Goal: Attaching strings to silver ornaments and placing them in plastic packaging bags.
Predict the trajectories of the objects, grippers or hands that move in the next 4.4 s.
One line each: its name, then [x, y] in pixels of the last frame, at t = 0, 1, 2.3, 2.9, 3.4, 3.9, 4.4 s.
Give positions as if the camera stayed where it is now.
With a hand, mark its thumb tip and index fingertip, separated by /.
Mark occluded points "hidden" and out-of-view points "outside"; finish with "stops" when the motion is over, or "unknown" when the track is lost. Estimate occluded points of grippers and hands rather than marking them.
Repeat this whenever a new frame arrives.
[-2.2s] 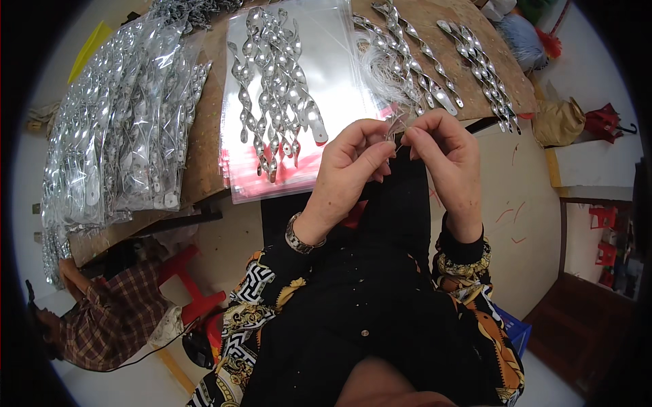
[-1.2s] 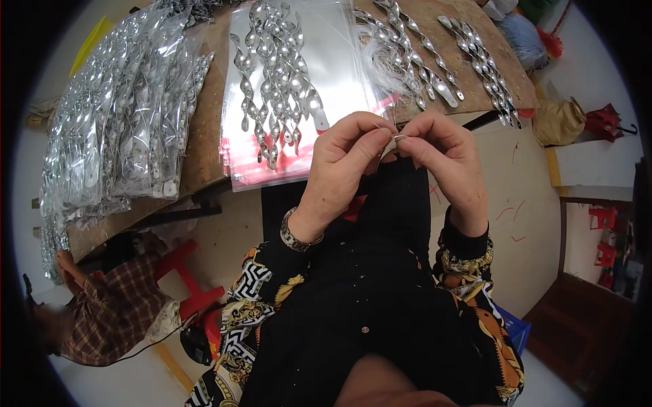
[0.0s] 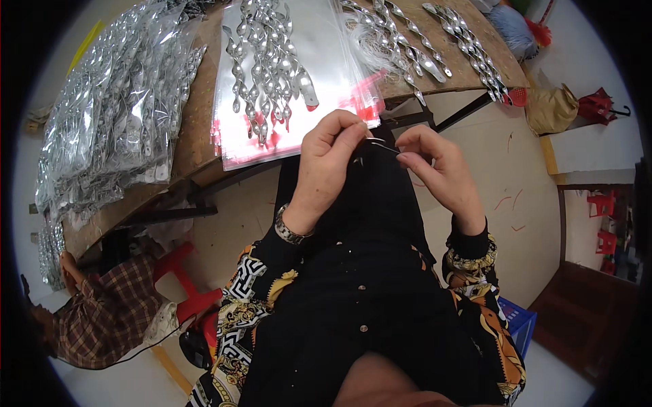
twisted silver ornament: [360, 156] [337, 158] hidden hidden hidden hidden hidden
thin white string: [383, 146] [379, 157] [371, 140] [378, 132] [378, 125] [378, 133] [371, 137]
left hand: [361, 126]/[366, 131] [276, 97]/[288, 93] [357, 129]/[357, 95] [362, 130]/[369, 127] [365, 129]/[374, 127] [365, 132]/[372, 129] [363, 132]/[369, 127]
right hand: [405, 156]/[404, 147] [429, 181]/[428, 177] [384, 138]/[377, 129] [397, 129]/[391, 109] [379, 143]/[375, 109] [373, 144]/[370, 108] [370, 146]/[367, 107]

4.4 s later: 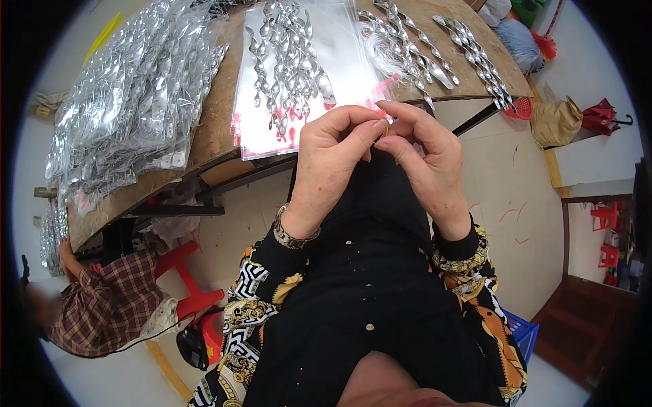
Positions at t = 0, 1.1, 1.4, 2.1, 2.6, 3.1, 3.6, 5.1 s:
thin white string: [386, 130] [383, 153] [394, 131] [405, 127] [412, 125] [415, 131] [418, 136] [400, 154]
left hand: [379, 125]/[384, 121] [388, 131]/[394, 127] [389, 134]/[395, 127] [397, 130]/[407, 129] [397, 133]/[404, 131] [403, 136]/[408, 133] [406, 139]/[412, 138] unknown
right hand: [385, 139]/[383, 104] [413, 121]/[398, 104] [406, 126]/[404, 120] [418, 116]/[418, 119] [438, 108]/[424, 114] [426, 136]/[420, 117] [431, 135]/[432, 135] [413, 162]/[413, 158]

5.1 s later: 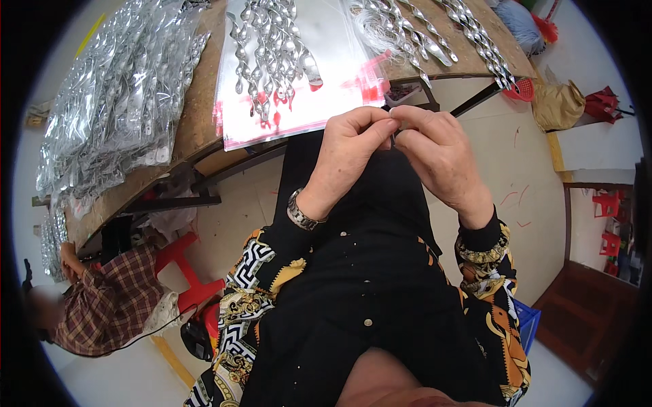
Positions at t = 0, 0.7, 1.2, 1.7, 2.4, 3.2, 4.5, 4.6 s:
thin white string: [393, 136] [401, 125] [405, 131] [399, 125] [402, 124] [399, 120] [394, 122] [394, 122]
right hand: [408, 146]/[408, 141] [415, 126]/[413, 128] [415, 127]/[412, 127] [417, 122]/[410, 120] [409, 126]/[407, 128] [412, 129]/[409, 124] unknown

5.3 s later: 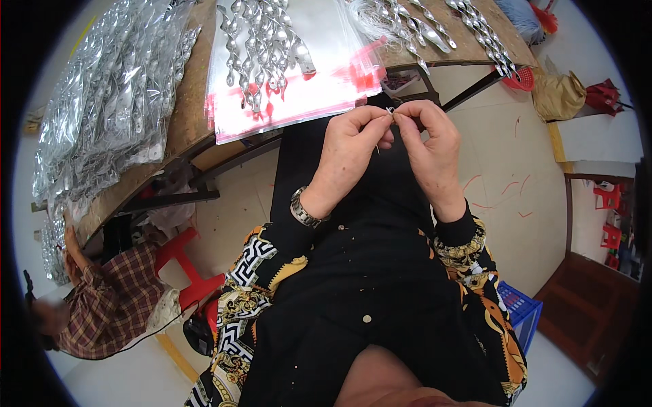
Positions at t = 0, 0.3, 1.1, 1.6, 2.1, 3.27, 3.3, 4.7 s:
thin white string: [390, 113] [390, 112] [401, 117] [427, 112] [421, 119] [407, 117] [407, 117] [430, 131]
left hand: [386, 118]/[394, 121] [387, 119]/[393, 121] [392, 116]/[399, 124] [387, 124]/[391, 132] [406, 137]/[408, 144] [384, 122]/[392, 129] [385, 122]/[392, 129] [403, 148]/[408, 155]
right hand: [403, 117]/[403, 113] [402, 115]/[401, 112] [410, 110]/[403, 112] [485, 88]/[479, 84] [452, 90]/[448, 92] [432, 117]/[429, 108] [432, 119]/[430, 111] [469, 98]/[469, 108]

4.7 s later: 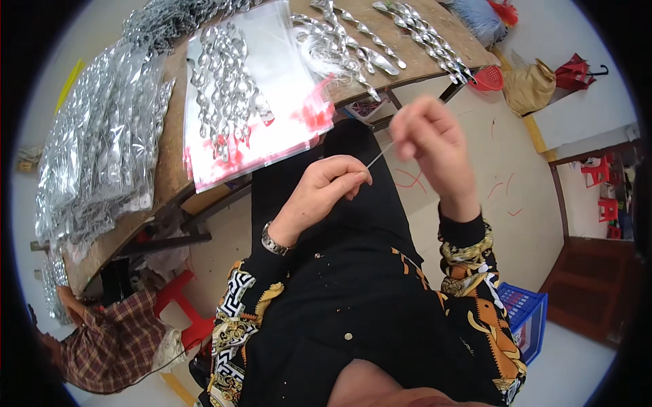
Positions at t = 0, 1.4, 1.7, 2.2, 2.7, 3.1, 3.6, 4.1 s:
twisted silver ornament: [367, 32] [367, 32] [367, 32] [364, 27] [369, 25] [364, 13] [284, 131] [270, 141]
left hand: [360, 176]/[366, 182] [334, 146]/[347, 137] [340, 151]/[353, 145] [350, 151]/[363, 148] [348, 153]/[361, 151] [334, 146]/[348, 135] [243, 112]/[265, 94] [274, 124]/[280, 124]
right hand: [410, 117]/[412, 127] [421, 38]/[426, 39] [410, 34]/[415, 33] [382, 36]/[388, 36] [384, 35]/[390, 35] [393, 38]/[395, 38] [358, 174]/[361, 174] [359, 60]/[358, 57]

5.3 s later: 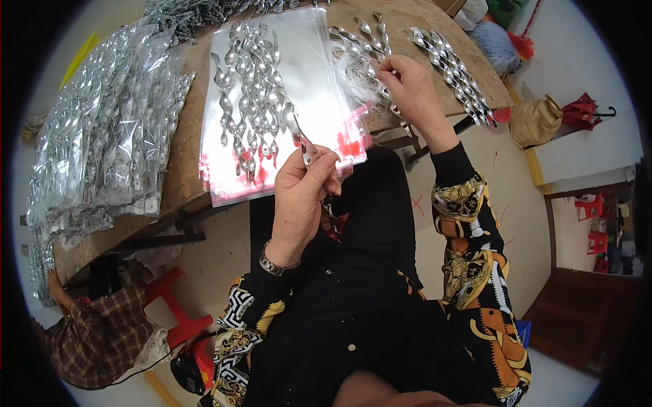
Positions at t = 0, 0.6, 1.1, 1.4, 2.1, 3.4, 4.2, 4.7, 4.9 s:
twisted silver ornament: [315, 171] [316, 171] [315, 170] [317, 171] [340, 172] [325, 184] [328, 185] [350, 195] [387, 190]
thin white string: hidden hidden [370, 73] [384, 85] [378, 148] [378, 195] [394, 197] [379, 236] [321, 242]
left hand: [328, 156]/[331, 157] [333, 155]/[338, 157] [332, 155]/[337, 154] [333, 156]/[339, 156] [358, 160]/[369, 154] [350, 166]/[352, 171] [357, 171]/[359, 176] [388, 194]/[392, 196] [411, 219]/[413, 222]
right hand: [383, 72]/[384, 69] [372, 77]/[368, 72] [378, 73]/[378, 70] [400, 79]/[395, 81] [396, 146]/[386, 138] [402, 218]/[393, 194] [426, 220]/[422, 202] [440, 221]/[438, 197] [425, 236]/[417, 200]

